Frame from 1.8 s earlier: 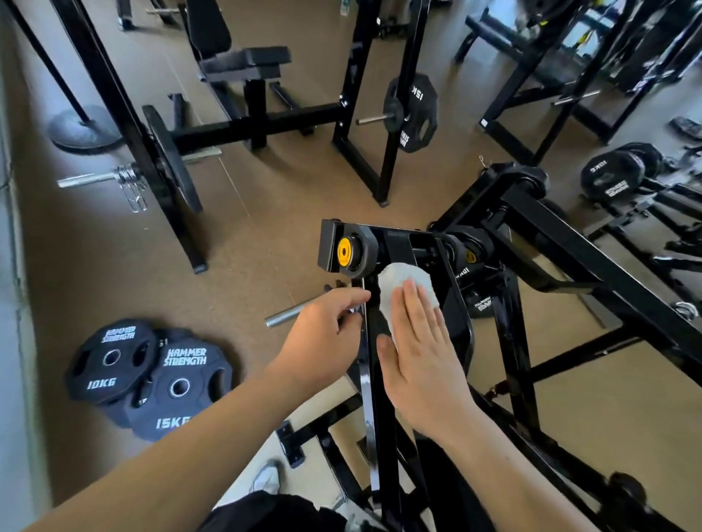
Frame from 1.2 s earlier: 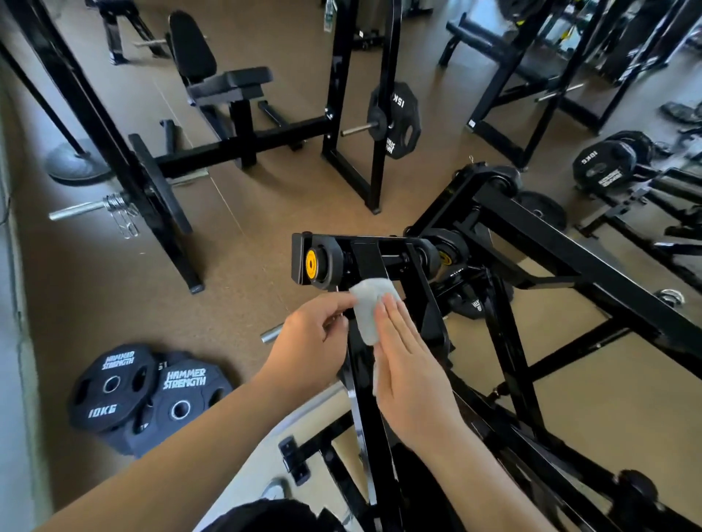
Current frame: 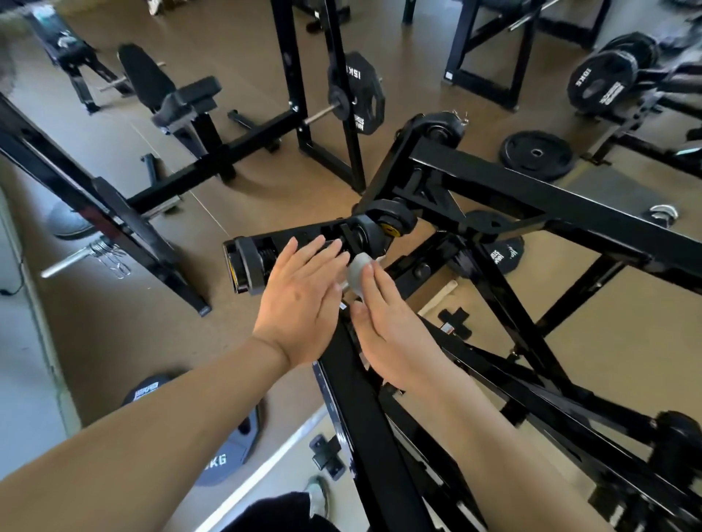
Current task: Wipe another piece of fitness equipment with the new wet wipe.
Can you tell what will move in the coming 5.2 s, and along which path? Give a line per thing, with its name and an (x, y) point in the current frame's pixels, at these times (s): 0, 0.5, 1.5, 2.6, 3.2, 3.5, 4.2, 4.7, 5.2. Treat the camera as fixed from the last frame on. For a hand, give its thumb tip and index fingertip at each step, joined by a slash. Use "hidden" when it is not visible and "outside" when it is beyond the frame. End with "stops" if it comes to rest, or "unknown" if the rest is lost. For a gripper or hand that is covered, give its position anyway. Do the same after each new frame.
white wet wipe: (359, 274) (361, 277) (367, 303) (355, 279) (360, 284) (378, 337) (256, 370) (270, 304) (268, 282)
left hand: (333, 279)/(346, 251) (332, 280)/(345, 255) (329, 279)/(346, 255) (329, 280)/(343, 255) (331, 281)/(346, 257) (340, 280)/(350, 252) (230, 342)/(253, 341) (319, 315)/(312, 297) (291, 305)/(284, 270)
right hand: (355, 301)/(372, 259) (352, 296)/(370, 259) (369, 313)/(364, 273) (357, 298)/(369, 247) (369, 305)/(373, 255) (384, 349)/(392, 316) (308, 342)/(314, 292) (347, 321)/(359, 285) (317, 318)/(350, 283)

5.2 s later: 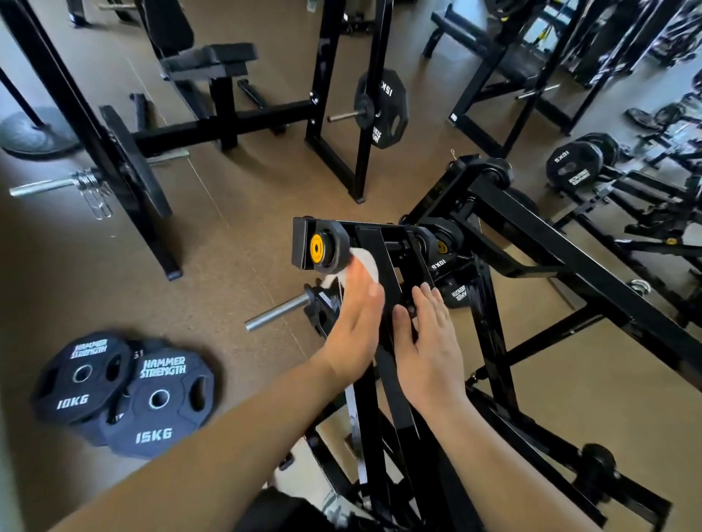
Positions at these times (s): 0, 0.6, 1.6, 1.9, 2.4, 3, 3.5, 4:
white wet wipe: (360, 268) (270, 270) (342, 236) (288, 268) (324, 218) (320, 212) hidden hidden
left hand: (385, 293)/(369, 260) (273, 274)/(292, 266) (343, 233)/(325, 203) (287, 273)/(279, 250) (312, 199)/(298, 188) (320, 207)/(311, 207) (351, 223)/(359, 214) (415, 222)/(424, 211)
right hand: (401, 310)/(417, 285) (388, 273)/(414, 254) (365, 238)/(378, 224) (359, 237)/(378, 225) (355, 235)/(376, 223) (357, 236)/(376, 226) (386, 221)/(378, 242) (418, 225)/(432, 226)

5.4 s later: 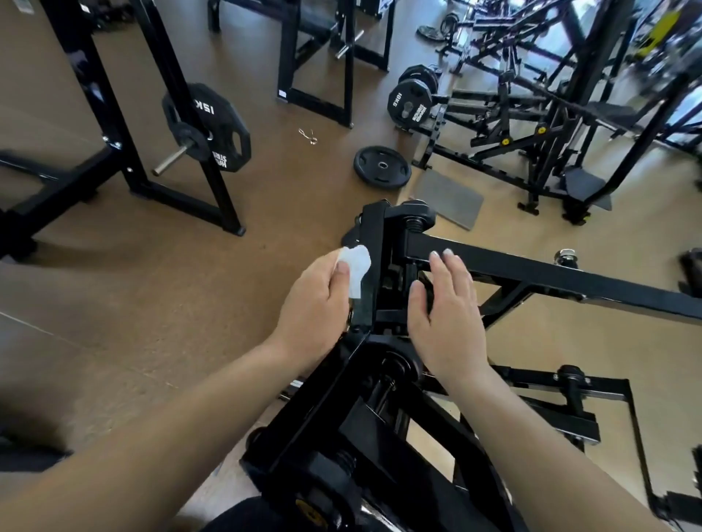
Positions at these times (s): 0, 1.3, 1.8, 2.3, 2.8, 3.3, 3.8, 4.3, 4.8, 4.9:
white wet wipe: (353, 270) (369, 307) (369, 315) (394, 298) (401, 327) (398, 301) (459, 354) (450, 322) (409, 333) (413, 338)
left hand: (340, 261)/(351, 251) (378, 333)/(364, 288) (361, 320)/(363, 297) (395, 305)/(384, 284) (393, 340)/(389, 313) (395, 313)/(384, 291) (459, 346)/(456, 347) (375, 355)/(367, 318) (353, 357)/(359, 320) (354, 357)/(357, 322)
right hand: (420, 283)/(436, 254) (410, 265)/(424, 239) (409, 266)/(422, 240) (442, 318)/(438, 294) (436, 325)/(437, 295) (461, 314)/(445, 294) (480, 358)/(465, 339) (451, 329)/(455, 334) (391, 370)/(385, 331) (402, 381)/(397, 340)

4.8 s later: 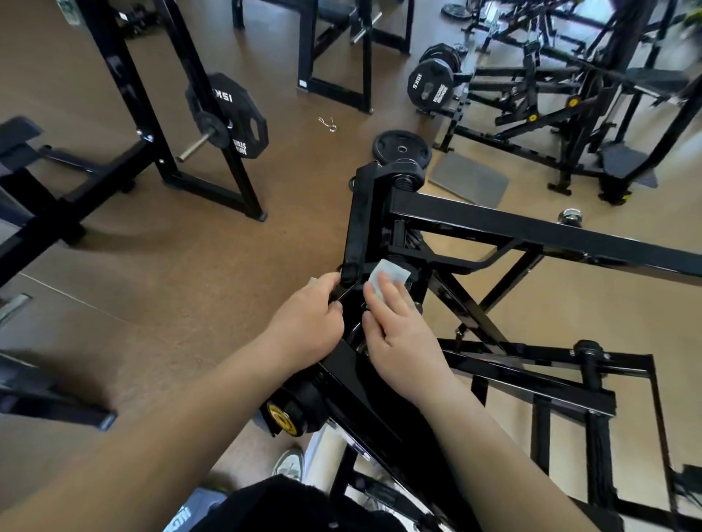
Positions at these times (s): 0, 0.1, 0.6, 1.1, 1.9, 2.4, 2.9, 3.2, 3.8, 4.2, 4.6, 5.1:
white wet wipe: (387, 279) (390, 283) (397, 261) (400, 287) (466, 300) (434, 279) (432, 274) (430, 262) (439, 282) (415, 309) (413, 321) (428, 329)
left hand: (335, 301)/(343, 270) (336, 301)/(342, 272) (341, 300)/(345, 273) (343, 303)/(347, 277) (423, 308)/(429, 257) (436, 303)/(426, 252) (431, 301)/(425, 255) (429, 301)/(425, 254) (426, 302)/(423, 255) (427, 303)/(426, 254) (432, 302)/(427, 254) (437, 302)/(430, 251)
right hand: (368, 311)/(366, 279) (378, 322)/(376, 286) (382, 285)/(389, 260) (393, 304)/(381, 289) (474, 303)/(473, 300) (424, 289)/(418, 276) (420, 289)/(417, 271) (411, 281)/(416, 259) (424, 292)/(422, 272) (404, 340)/(402, 311) (408, 350)/(400, 325) (431, 336)/(417, 318)

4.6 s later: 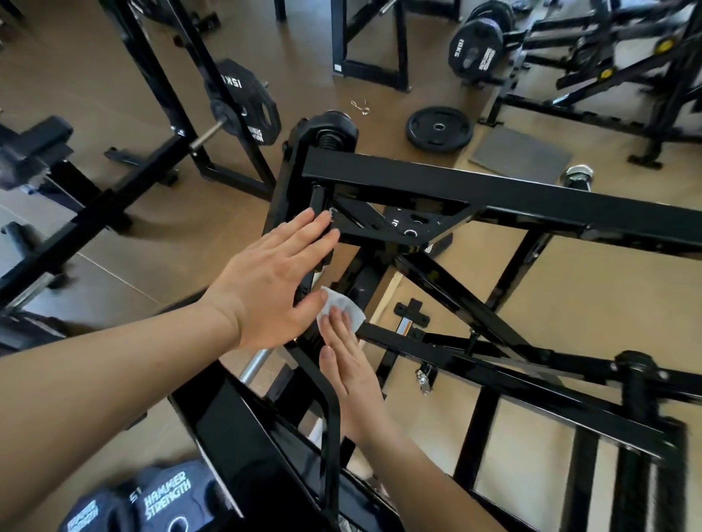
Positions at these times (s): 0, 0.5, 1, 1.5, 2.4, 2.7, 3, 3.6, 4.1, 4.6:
white wet wipe: (341, 310) (353, 320) (334, 326) (339, 308) (313, 373) (326, 359) (308, 371) (315, 373) (317, 373) (292, 410)
left hand: (327, 284)/(335, 224) (331, 284)/(337, 220) (325, 285)/(334, 226) (325, 288)/(336, 229) (338, 326)/(353, 280) (339, 331)/(348, 313) (336, 330)/(336, 320) (339, 337)/(335, 326) (337, 330)/(331, 322) (338, 328)/(327, 319)
right hand: (327, 345)/(327, 313) (349, 329)/(346, 306) (321, 378)/(322, 331) (338, 344)/(332, 311) (322, 399)/(303, 366) (324, 413)/(310, 367) (318, 436)/(298, 385) (317, 453)/(308, 387) (307, 448)/(298, 388) (307, 494)/(284, 431)

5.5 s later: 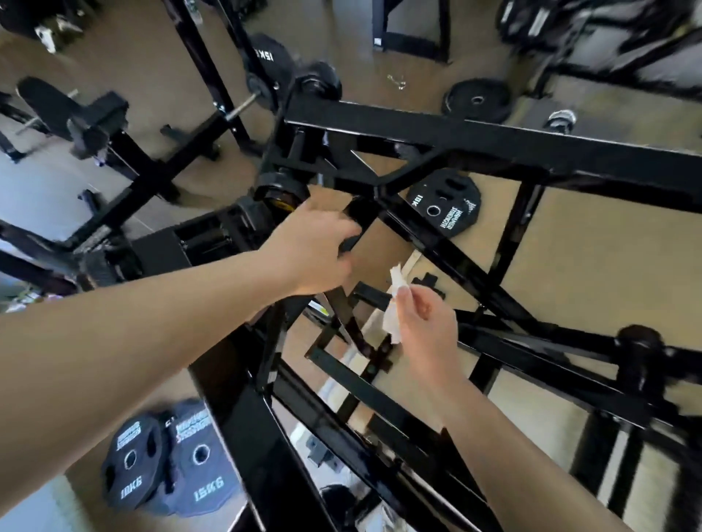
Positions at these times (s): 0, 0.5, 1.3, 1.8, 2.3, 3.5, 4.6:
white wet wipe: (396, 304) (419, 218) (360, 216) (418, 227) (443, 227) (504, 288) (514, 356)
left hand: (350, 252)/(351, 236) (359, 193)/(362, 204) (314, 234)/(323, 235) (386, 241)/(390, 209) (392, 247)/(393, 207) (451, 274)/(465, 240) (509, 334)/(509, 339)
right hand: (404, 288)/(394, 303) (422, 218)/(410, 231) (342, 237)/(353, 207) (431, 225)/(432, 221) (440, 234)/(457, 225) (489, 285)/(510, 290) (521, 344)/(522, 337)

